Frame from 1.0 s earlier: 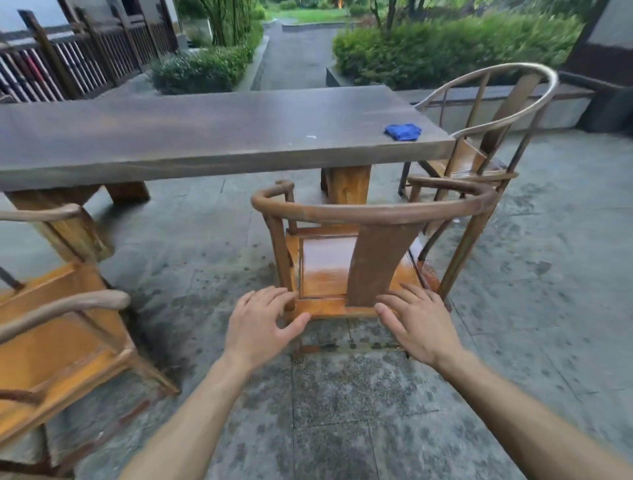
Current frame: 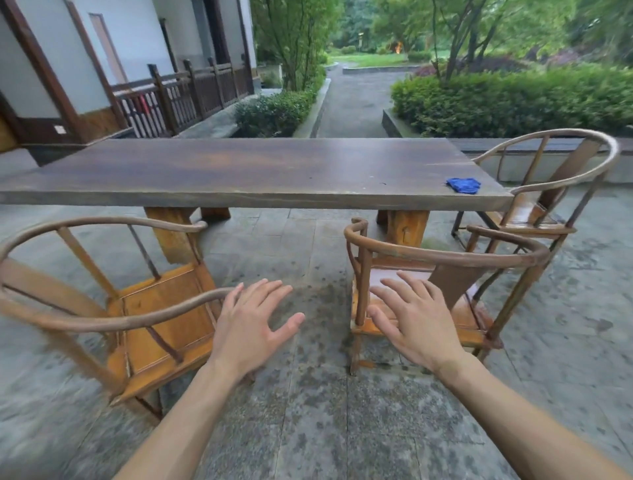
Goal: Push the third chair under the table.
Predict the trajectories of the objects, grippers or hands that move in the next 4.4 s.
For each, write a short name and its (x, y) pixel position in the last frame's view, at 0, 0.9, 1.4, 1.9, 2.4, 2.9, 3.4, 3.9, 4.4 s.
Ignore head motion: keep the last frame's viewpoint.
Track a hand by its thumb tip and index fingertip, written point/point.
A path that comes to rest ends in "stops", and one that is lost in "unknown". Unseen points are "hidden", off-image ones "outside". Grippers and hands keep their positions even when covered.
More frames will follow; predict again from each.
left hand: (295, 314)/(285, 291) outside outside outside outside outside outside outside outside
right hand: (370, 306)/(371, 294) (120, 401)/(119, 380) outside outside outside outside outside outside/(6, 168) outside

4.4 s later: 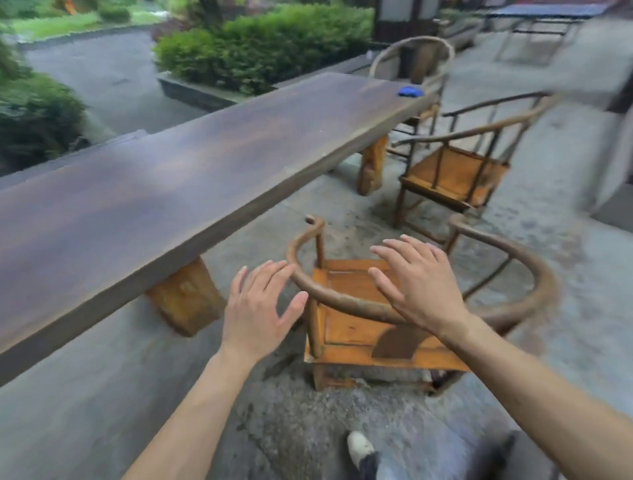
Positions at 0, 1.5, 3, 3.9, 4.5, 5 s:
wooden armchair with curved back: (396, 307) (391, 303) (384, 305) (385, 271) (389, 250) (382, 239)
left hand: (300, 293)/(291, 271) (371, 373)/(361, 356) (365, 367)/(350, 349) (386, 323)/(367, 313) (413, 294)/(391, 292) (414, 276)/(393, 278)
right hand: (378, 275)/(380, 258) (427, 377)/(430, 364) (411, 358)/(422, 356) (422, 306)/(426, 300) (433, 270)/(433, 264) (427, 254)/(425, 250)

